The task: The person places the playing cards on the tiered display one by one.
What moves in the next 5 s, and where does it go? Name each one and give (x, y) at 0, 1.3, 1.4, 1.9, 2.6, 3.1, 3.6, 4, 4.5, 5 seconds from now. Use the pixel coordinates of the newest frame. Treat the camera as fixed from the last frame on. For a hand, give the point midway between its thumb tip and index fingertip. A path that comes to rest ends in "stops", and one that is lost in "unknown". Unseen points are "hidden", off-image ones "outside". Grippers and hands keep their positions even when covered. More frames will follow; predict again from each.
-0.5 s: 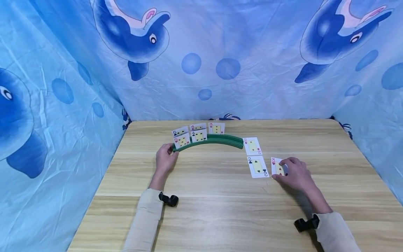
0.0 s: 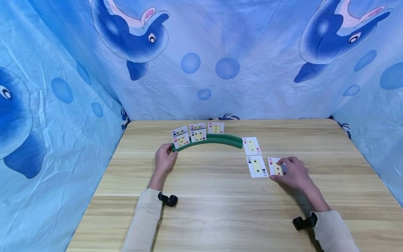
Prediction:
three of hearts playing card: (278, 169) (283, 173) (284, 173) (285, 174) (273, 161) (262, 150) (249, 140) (239, 134) (231, 131) (224, 132)
right hand: (273, 172) (281, 171) (282, 170) (288, 171) (279, 158) (267, 146) (252, 135) (242, 129) (234, 126) (226, 127)

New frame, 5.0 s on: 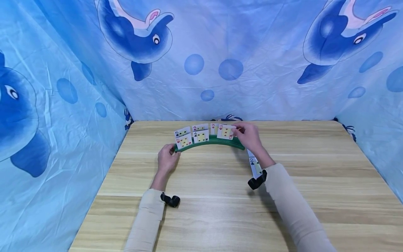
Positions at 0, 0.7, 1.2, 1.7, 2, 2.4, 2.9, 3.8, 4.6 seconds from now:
three of hearts playing card: (227, 132) (220, 135) stops
red two playing card: (251, 153) (251, 153) (251, 153) (251, 153) (251, 153) (251, 153) (251, 153) (255, 146) (255, 146)
right hand: (229, 127) (222, 131) (221, 133) (227, 130) (235, 131) (244, 134) (250, 139) (250, 146) (248, 149)

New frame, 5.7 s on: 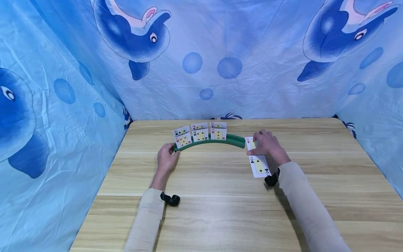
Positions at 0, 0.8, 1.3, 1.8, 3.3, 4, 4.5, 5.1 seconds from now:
red two playing card: (254, 145) (255, 141) (258, 142) (259, 142) (252, 126) (241, 128) (239, 129) (237, 131)
right hand: (248, 147) (250, 142) (255, 138) (261, 136) (255, 122) (243, 124) (241, 125) (239, 128)

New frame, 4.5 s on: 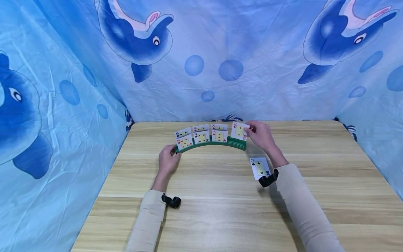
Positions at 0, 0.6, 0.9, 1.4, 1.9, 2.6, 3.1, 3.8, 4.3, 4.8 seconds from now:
right hand: (242, 126) (240, 130) (244, 131) (251, 140) (256, 153) (258, 166) (254, 171) (255, 172) (258, 171) (259, 167)

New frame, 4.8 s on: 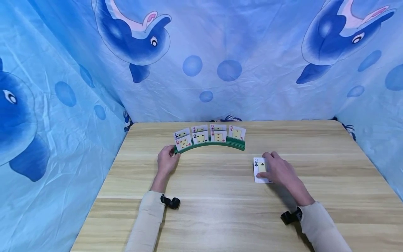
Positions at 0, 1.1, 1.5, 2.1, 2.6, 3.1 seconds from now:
two of clubs playing card: (263, 170) (248, 147) (241, 139) (238, 139) stops
right hand: (258, 166) (252, 144) (244, 136) (241, 135) stops

